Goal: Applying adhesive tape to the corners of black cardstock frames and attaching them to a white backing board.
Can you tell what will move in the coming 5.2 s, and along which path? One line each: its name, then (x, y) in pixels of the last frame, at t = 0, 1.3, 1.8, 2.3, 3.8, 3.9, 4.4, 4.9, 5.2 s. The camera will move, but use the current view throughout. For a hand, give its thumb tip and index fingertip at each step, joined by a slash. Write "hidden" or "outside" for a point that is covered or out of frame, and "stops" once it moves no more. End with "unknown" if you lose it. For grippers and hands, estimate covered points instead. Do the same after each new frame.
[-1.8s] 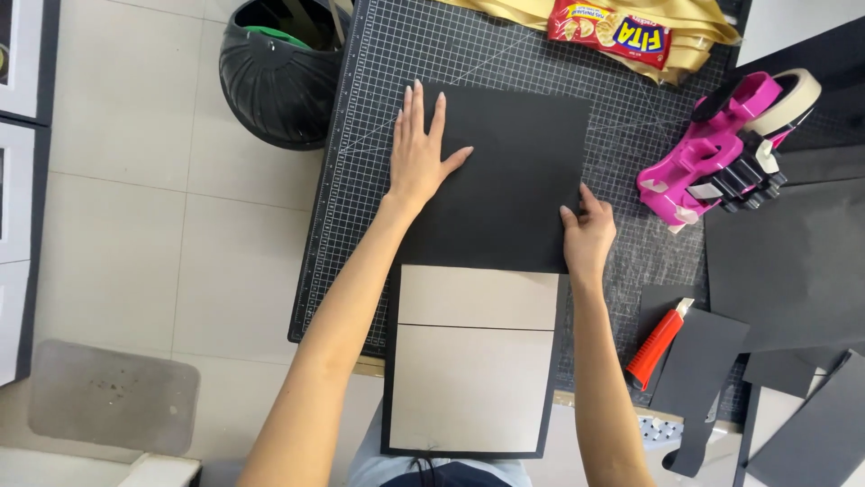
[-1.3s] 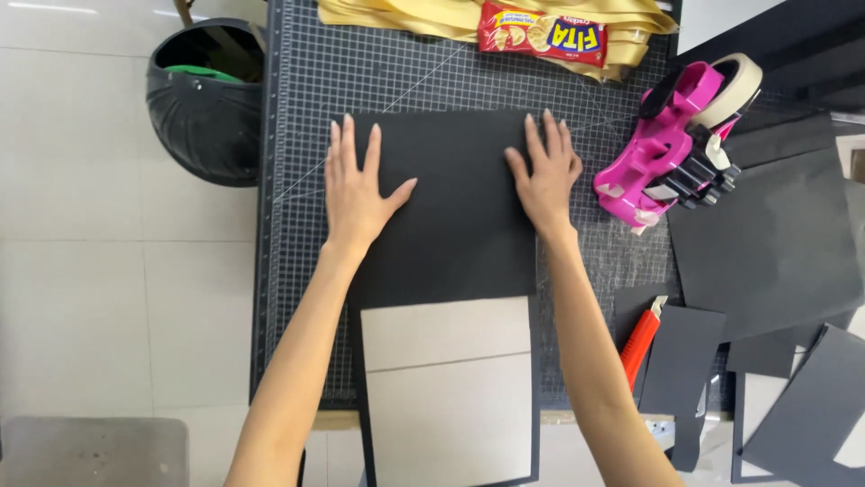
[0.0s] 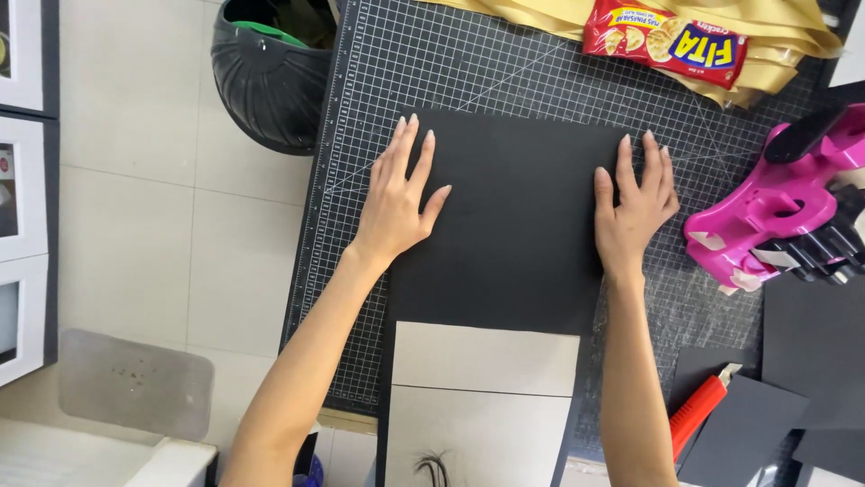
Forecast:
black cardstock sheet: (500, 223) (519, 222) stops
piece of masking tape: hidden hidden hidden hidden (457, 120) (446, 86) (431, 94) (415, 102) (415, 103)

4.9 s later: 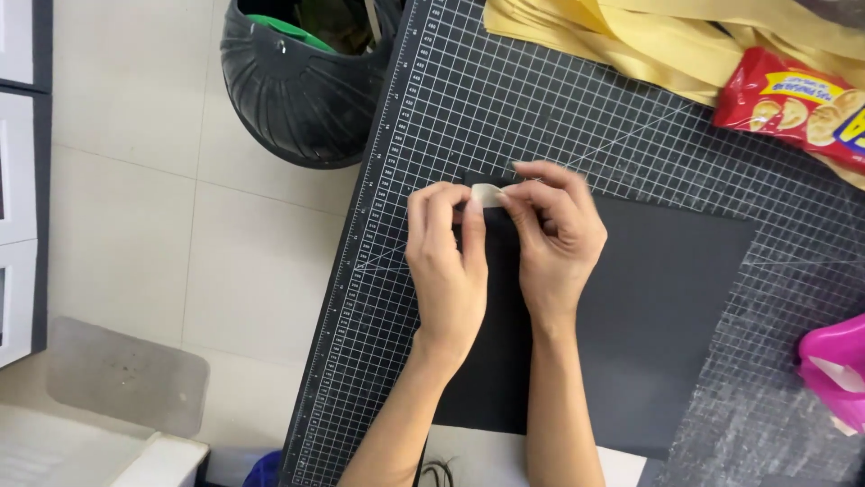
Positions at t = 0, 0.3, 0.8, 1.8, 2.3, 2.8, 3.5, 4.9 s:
piece of masking tape: (487, 196) (486, 196) (485, 194) (486, 182) (483, 174) (484, 171) stops
left hand: (474, 200)/(477, 203) (465, 196)/(462, 189) (468, 204)/(446, 195) (469, 197)/(453, 178) (494, 214)/(485, 171) (496, 219)/(484, 189) (510, 264)/(515, 237) (540, 260)/(520, 220)
right hand: (500, 187)/(507, 187) (501, 187)/(508, 177) (499, 182)/(530, 169) (522, 169)/(529, 166) (507, 200)/(499, 168) (505, 215)/(507, 178) (567, 219)/(565, 196) (455, 166)/(504, 154)

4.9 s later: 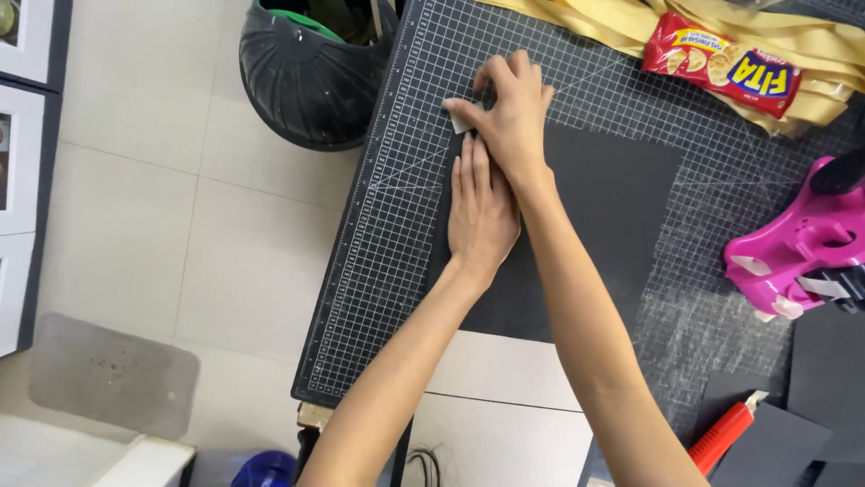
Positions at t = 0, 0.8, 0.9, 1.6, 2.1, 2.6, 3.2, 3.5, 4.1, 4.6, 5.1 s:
left hand: (509, 178)/(493, 143) (511, 178)/(489, 141) (510, 178)/(489, 141) (509, 183)/(493, 149) (502, 173)/(491, 144) (645, 225)/(660, 179) (660, 264)/(658, 233) (659, 225)/(663, 191) (670, 224)/(701, 174) (659, 234)/(666, 180) (655, 230)/(667, 178)
right hand: (443, 104)/(479, 93) (457, 106)/(491, 92) (462, 111)/(492, 93) (588, 342)/(605, 325) (577, 378)/(603, 354) (578, 376)/(603, 352) (582, 411)/(608, 393) outside outside (788, 341)/(760, 322) (763, 325)/(770, 325)

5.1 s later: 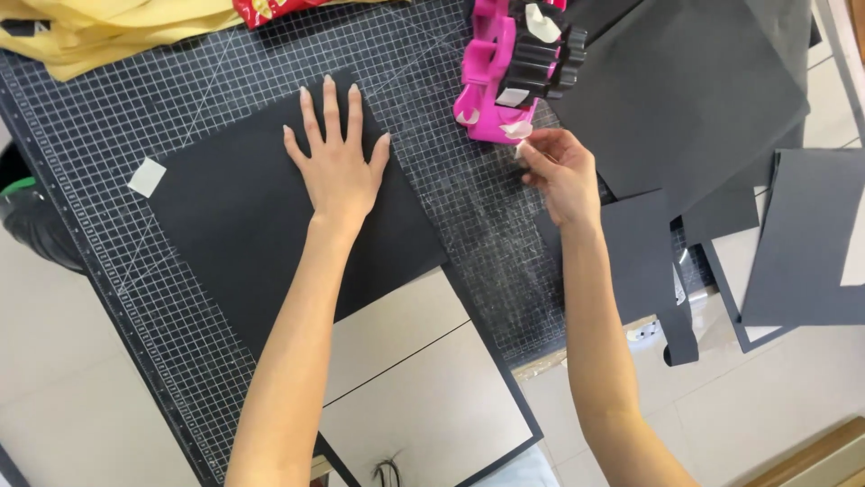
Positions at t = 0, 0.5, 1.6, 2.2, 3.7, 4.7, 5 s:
piece of masking tape: (522, 149) (454, 172) (289, 13) (301, 13) (329, 27) (317, 44) (315, 45)
left hand: (388, 134)/(353, 86) (388, 136)/(352, 86) (303, 19)/(291, 32) (313, 30)/(309, 26) (345, 95)/(319, 18) (337, 83)/(308, 14) (330, 78)/(307, 26)
right hand: (524, 145)/(531, 141) (463, 175)/(479, 159) (328, 26)/(328, 25) (325, 40)/(331, 11) (353, 38)/outside (338, 50)/(355, 32) (336, 52)/(353, 32)

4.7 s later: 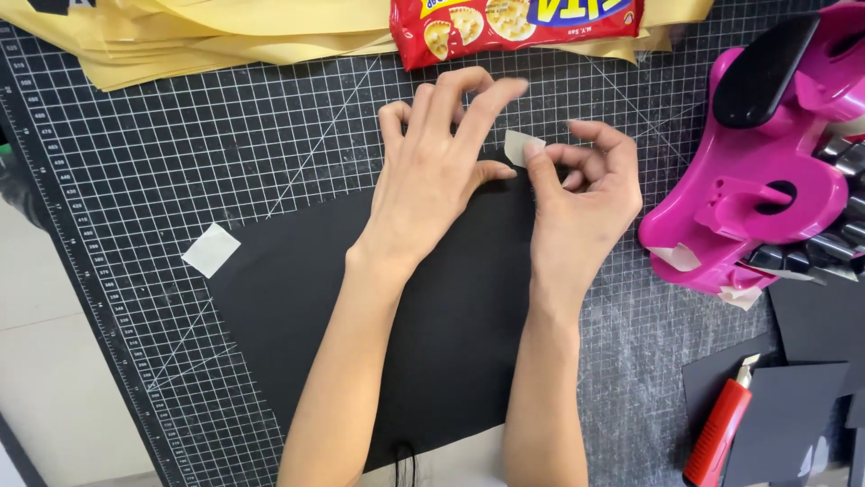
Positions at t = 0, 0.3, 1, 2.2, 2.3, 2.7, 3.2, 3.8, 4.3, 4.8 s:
left hand: (499, 168)/(513, 89) (497, 165)/(508, 108) (496, 161)/(504, 110) (419, 247)/(361, 191) (421, 249)/(365, 192) (325, 277)/(269, 235) (283, 270)/(219, 230) (286, 272)/(220, 232) (294, 265)/(218, 233) (303, 260)/(222, 233)
right hand: (532, 143)/(572, 129) (527, 143)/(570, 130) (504, 142)/(584, 111) (574, 134)/(582, 126) (563, 153)/(568, 141) (457, 218)/(460, 182) (448, 226)/(455, 179) (345, 259)/(372, 183) (399, 214)/(458, 153) (439, 212)/(469, 158)

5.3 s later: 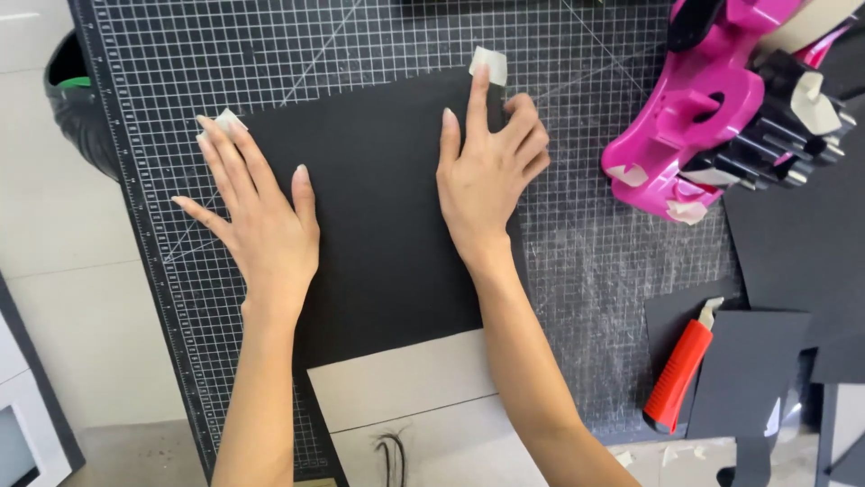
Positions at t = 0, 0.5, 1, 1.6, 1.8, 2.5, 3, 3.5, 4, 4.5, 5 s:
left hand: (299, 164)/(232, 126) (447, 102)/(422, 35) (466, 110)/(483, 60) (347, 219)/(272, 204) (342, 226)/(270, 212) (352, 227)/(272, 212) (335, 148)/(237, 140) (335, 144)/(235, 138) (346, 147)/(255, 127) (345, 140)/(277, 106) (343, 140)/(275, 107)
right hand: (451, 110)/(484, 70) (466, 113)/(487, 69) (463, 116)/(485, 75) (467, 108)/(484, 67) (477, 104)/(495, 112) (456, 113)/(470, 73) (454, 113)/(469, 73) (458, 112)/(459, 84) (472, 118)/(477, 77) (477, 108)/(489, 67) (481, 109)/(488, 66)

